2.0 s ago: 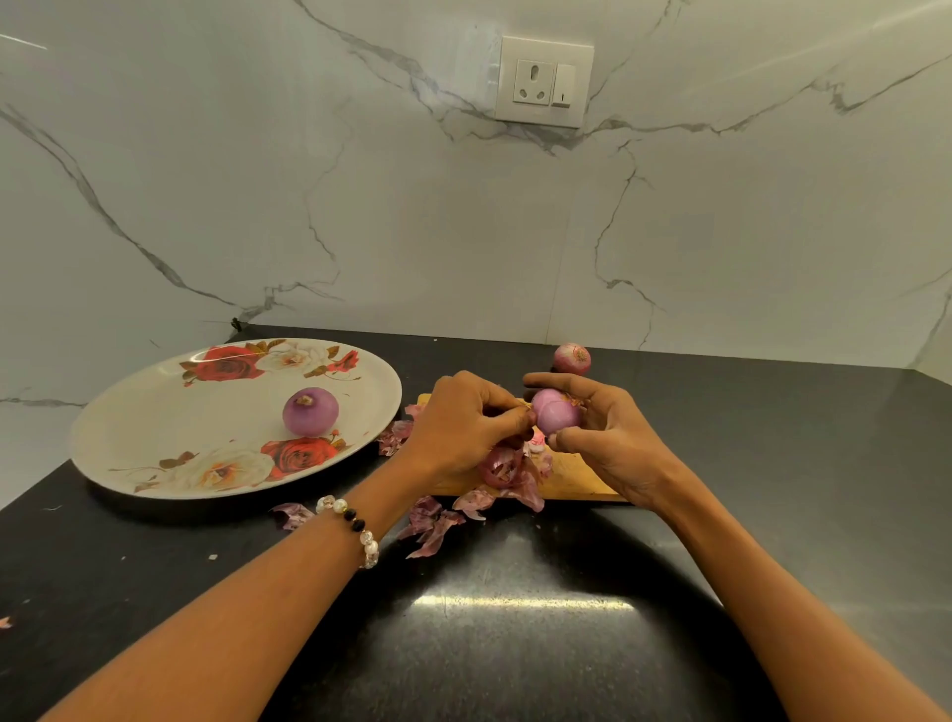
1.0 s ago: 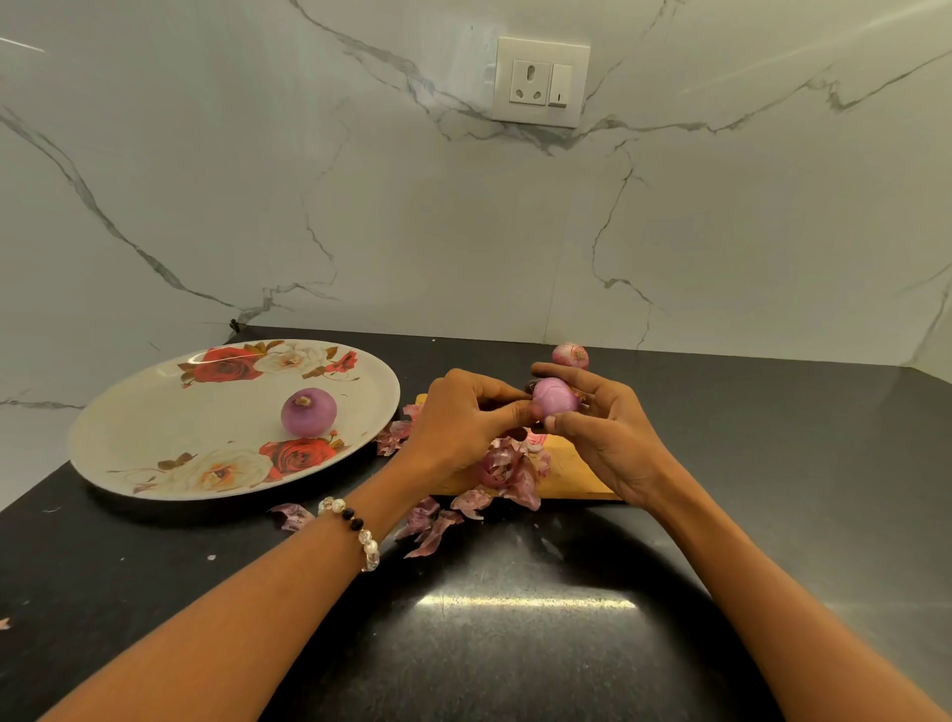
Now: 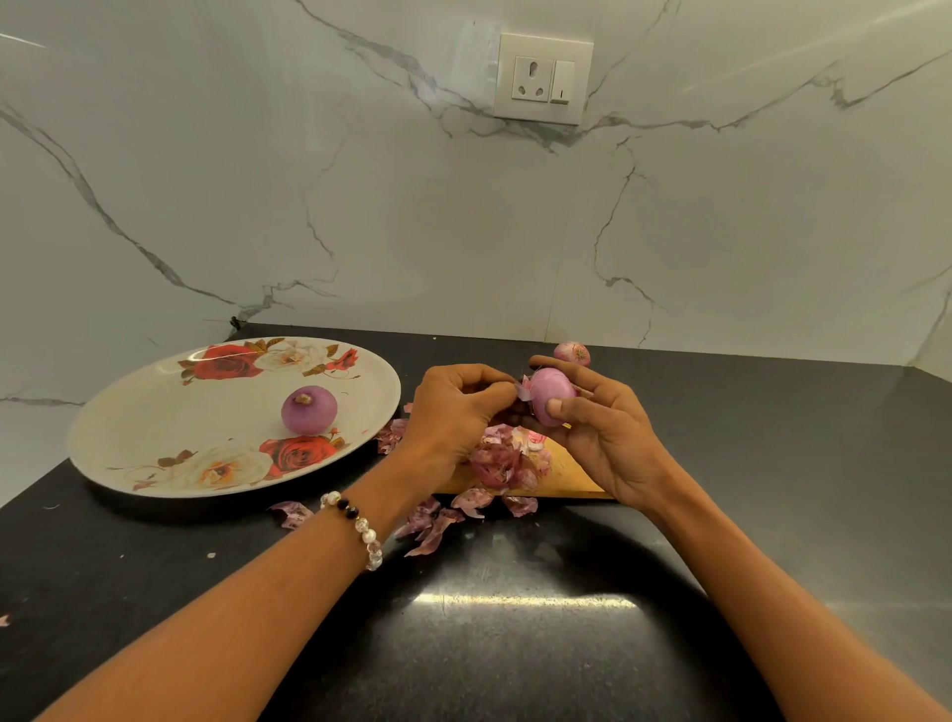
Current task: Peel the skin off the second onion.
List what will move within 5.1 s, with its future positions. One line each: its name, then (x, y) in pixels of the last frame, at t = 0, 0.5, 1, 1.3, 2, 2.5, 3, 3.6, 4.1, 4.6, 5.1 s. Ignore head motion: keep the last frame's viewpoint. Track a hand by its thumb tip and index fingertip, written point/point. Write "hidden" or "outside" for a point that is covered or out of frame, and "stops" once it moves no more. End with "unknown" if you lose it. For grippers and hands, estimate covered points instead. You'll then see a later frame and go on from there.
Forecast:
small red onion: (552, 395) (553, 394) (546, 403) (543, 406) (542, 417) (536, 411) (546, 395) (563, 393) (546, 410) (544, 426) (541, 423)
left hand: (514, 391)/(520, 390) (514, 389)/(526, 392) (500, 388)/(507, 379) (513, 381)/(523, 372) (517, 403)/(523, 386) (507, 393)/(516, 382) (500, 383)/(509, 384) (489, 388)/(508, 384) (525, 392)/(528, 372) (535, 418)/(538, 410) (520, 405)/(527, 388)
right hand: (536, 418)/(528, 368) (541, 404)/(533, 369) (534, 428)/(529, 376) (527, 436)/(528, 377) (523, 444)/(523, 385) (516, 439)/(517, 383) (531, 418)/(533, 370) (551, 410)/(543, 366) (530, 445)/(534, 371) stops

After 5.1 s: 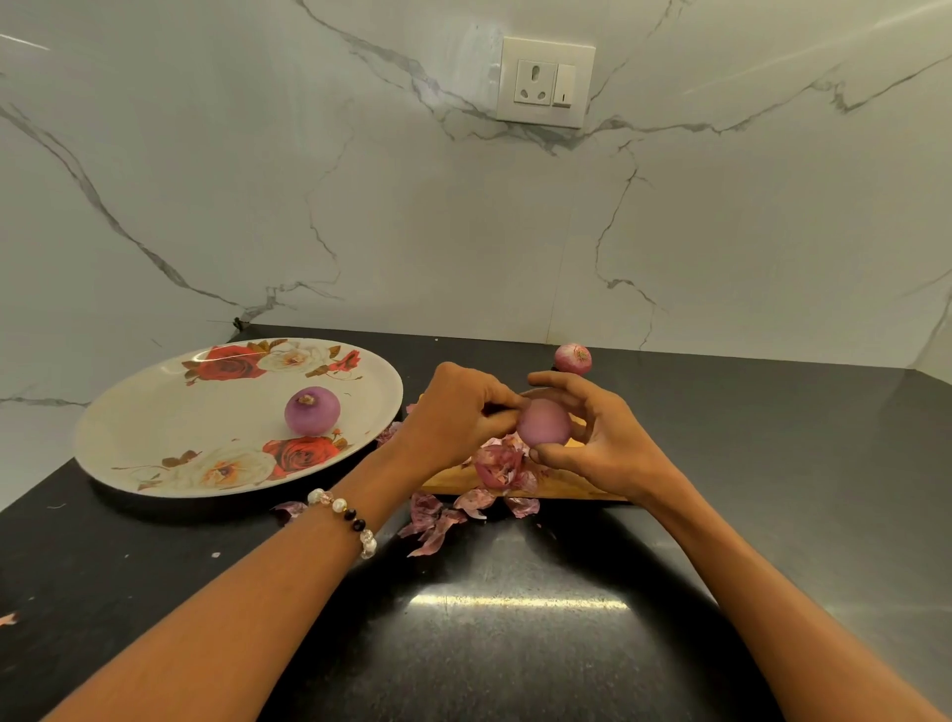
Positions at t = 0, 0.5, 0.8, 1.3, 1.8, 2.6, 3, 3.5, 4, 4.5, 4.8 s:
small red onion: (543, 424) (543, 414) (551, 408) (548, 413) (542, 409) (550, 397) (570, 380) (547, 411) (545, 427) (542, 414) (543, 411)
left hand: (522, 406)/(529, 390) (513, 394)/(525, 383) (520, 397)/(524, 382) (522, 397)/(528, 382) (510, 386)/(524, 375) (503, 390)/(522, 403) (507, 388)/(515, 413) (521, 379)/(528, 370) (535, 418)/(535, 410) (523, 401)/(522, 390) (509, 382)/(515, 379)
right hand: (533, 453)/(531, 381) (529, 444)/(534, 375) (531, 437)/(540, 370) (529, 442)/(535, 375) (524, 436)/(531, 372) (543, 407)/(535, 377) (563, 396)/(560, 357) (539, 442)/(532, 373) (535, 455)/(517, 385) (528, 442)/(525, 375) (529, 437)/(529, 372)

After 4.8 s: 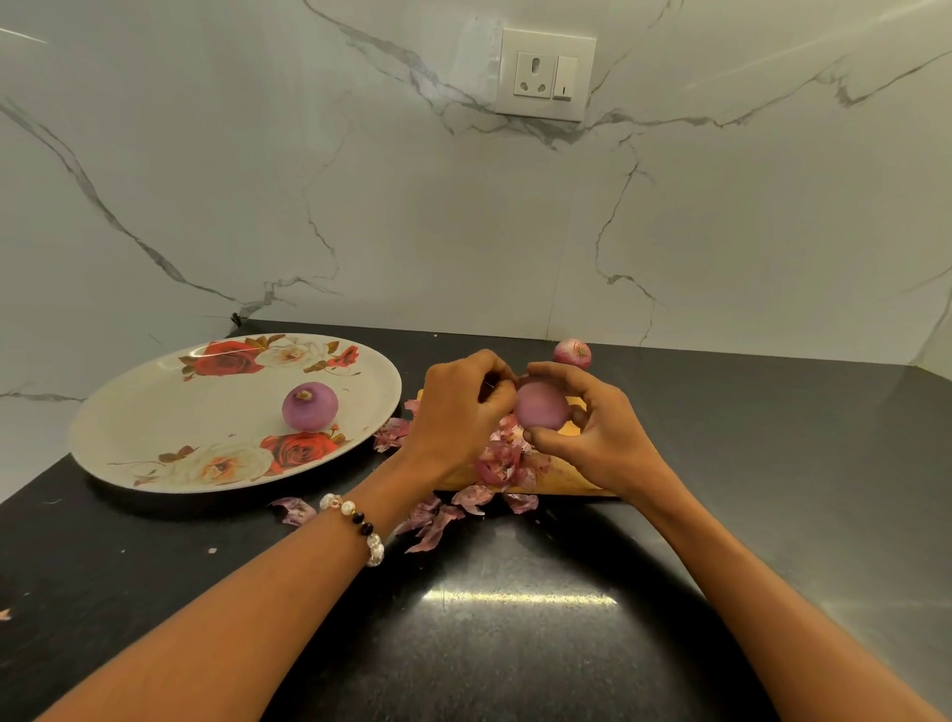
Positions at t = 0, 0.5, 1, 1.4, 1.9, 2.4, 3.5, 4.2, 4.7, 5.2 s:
small red onion: (541, 406) (540, 411) (547, 406) (546, 401) (539, 403) (540, 403) (540, 397) (536, 397) (548, 382) (537, 395)
left hand: (508, 377)/(513, 375) (525, 393)/(530, 384) (513, 383)/(508, 382) (488, 371)/(488, 369) (511, 378)/(514, 366) (515, 399)/(516, 378) (518, 388)/(513, 374) (507, 389)/(508, 390) (507, 388)/(510, 398) (532, 404)/(520, 378)
right hand: (528, 433)/(527, 367) (521, 436)/(526, 364) (523, 440)/(535, 366) (525, 433)/(533, 371) (533, 439)/(531, 363) (543, 440)/(530, 372) (538, 421)/(533, 370) (535, 426)/(531, 367) (554, 406)/(541, 360) (535, 420)/(533, 366)

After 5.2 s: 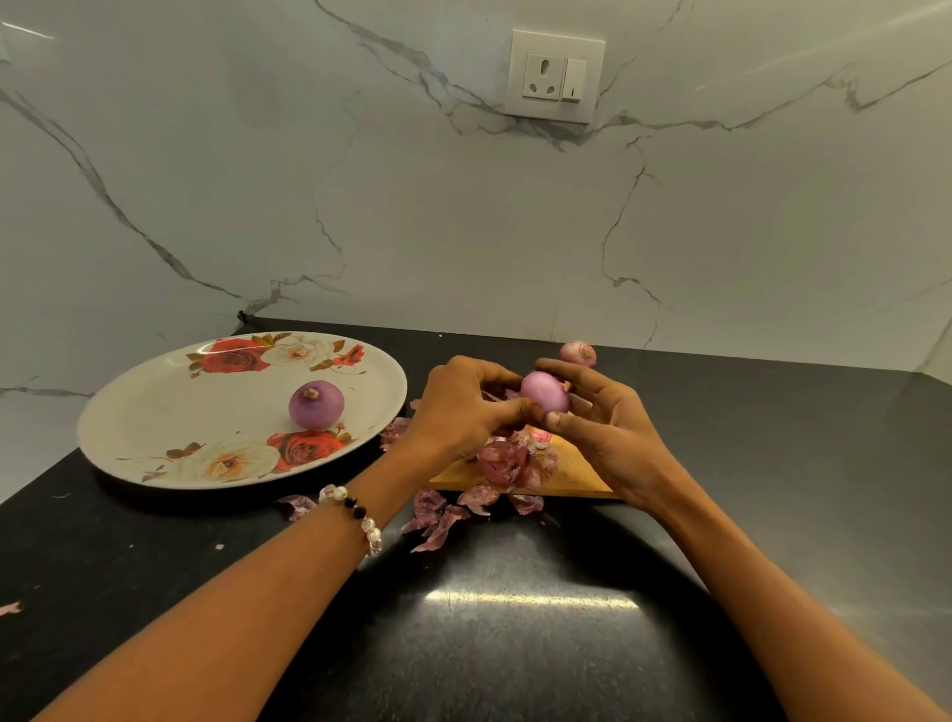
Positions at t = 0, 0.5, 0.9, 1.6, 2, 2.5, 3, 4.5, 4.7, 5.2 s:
left hand: (538, 406)/(526, 380) (512, 390)/(518, 377) (504, 385)/(521, 375) (521, 383)/(516, 369) (516, 393)/(521, 368) (521, 397)/(524, 379) (526, 394)/(525, 369) (510, 377)/(514, 381) (495, 378)/(507, 383) (490, 377)/(486, 378)
right hand: (541, 421)/(539, 367) (537, 416)/(538, 366) (557, 408)/(545, 362) (543, 442)/(535, 377) (547, 440)/(534, 376) (547, 440)/(532, 375) (550, 431)/(541, 365) (543, 429)/(542, 365) (557, 422)/(546, 362) (540, 433)/(532, 365)

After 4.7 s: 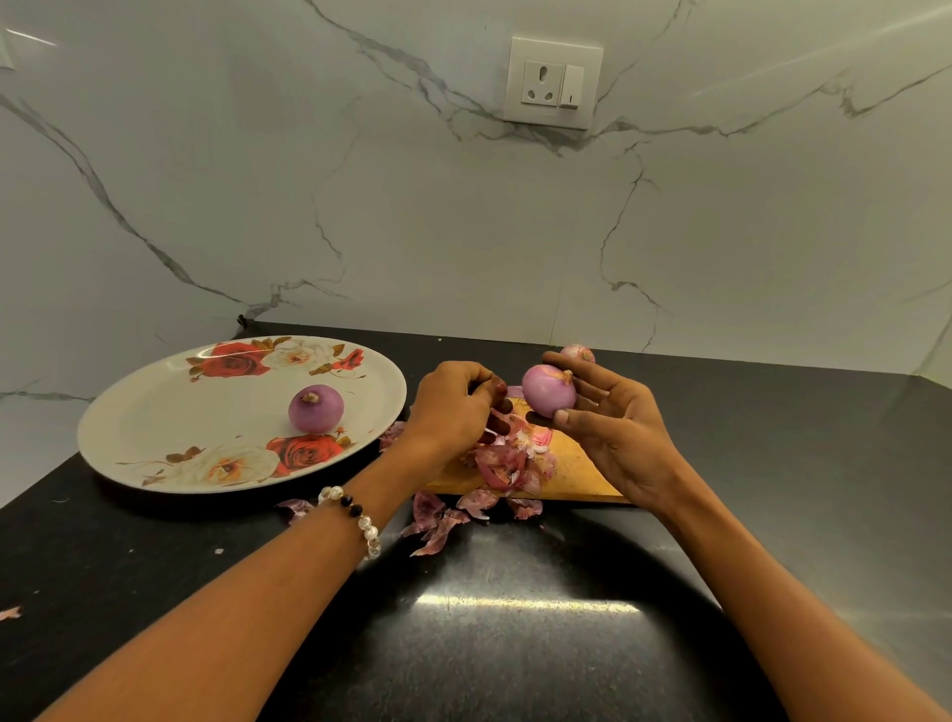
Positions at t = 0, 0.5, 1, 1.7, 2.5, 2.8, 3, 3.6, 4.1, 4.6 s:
small red onion: (549, 390) (539, 397) (549, 392) (544, 408) (541, 418) (542, 419) (541, 417) (540, 410) (538, 402) (542, 394)
left hand: (495, 382)/(506, 387) (489, 381)/(486, 382) (533, 397)/(526, 379) (496, 385)/(504, 373) (534, 412)/(532, 402) (533, 412)/(532, 400) (531, 414)/(534, 395) (526, 404)/(529, 386) (516, 382)/(517, 371) (497, 365)/(500, 365)
right hand: (556, 426)/(545, 366) (539, 437)/(531, 368) (548, 426)/(540, 364) (547, 443)/(530, 381) (538, 443)/(524, 384) (537, 443)/(526, 384) (536, 442)/(527, 382) (538, 440)/(529, 379) (533, 433)/(533, 370) (534, 428)/(539, 367)

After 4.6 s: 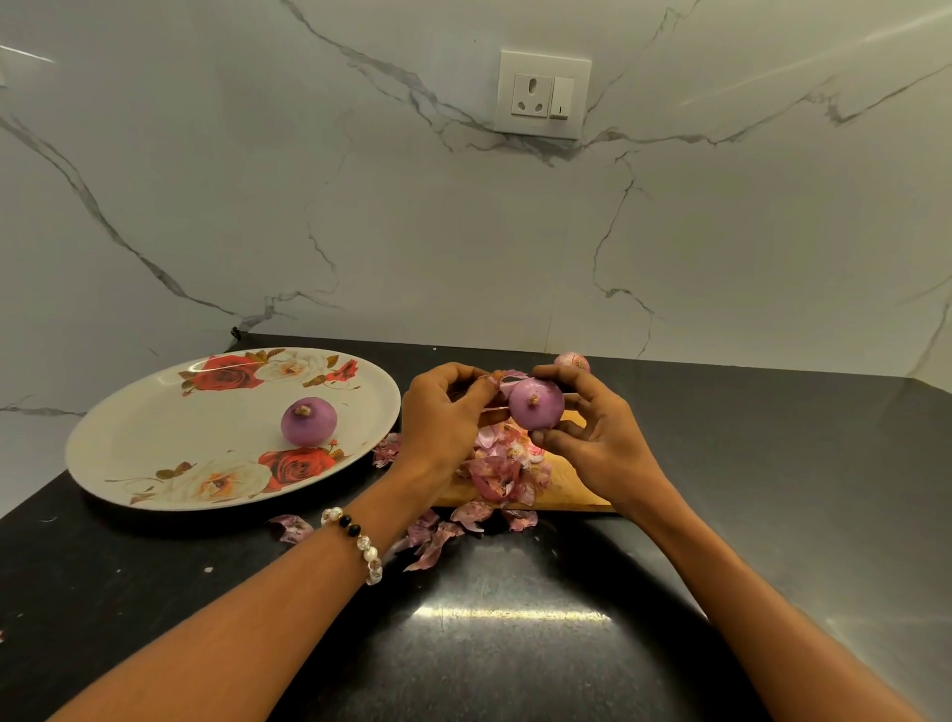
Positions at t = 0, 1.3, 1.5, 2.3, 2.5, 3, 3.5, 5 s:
small red onion: (535, 403) (538, 414) (542, 411) (543, 418) (540, 421) (540, 424) (537, 424) (546, 411)
left hand: (490, 375)/(493, 375) (529, 420)/(520, 389) (515, 403)/(516, 386) (482, 393)/(506, 391) (513, 385)/(510, 390) (511, 420)/(518, 396) (517, 424)/(522, 402) (514, 405)/(511, 406)
right hand: (528, 438)/(532, 376) (527, 439)/(532, 383) (536, 437)/(535, 383) (534, 460)/(532, 383) (532, 461)/(531, 382) (530, 460)/(531, 379) (531, 460)/(534, 380) (535, 446)/(548, 371)

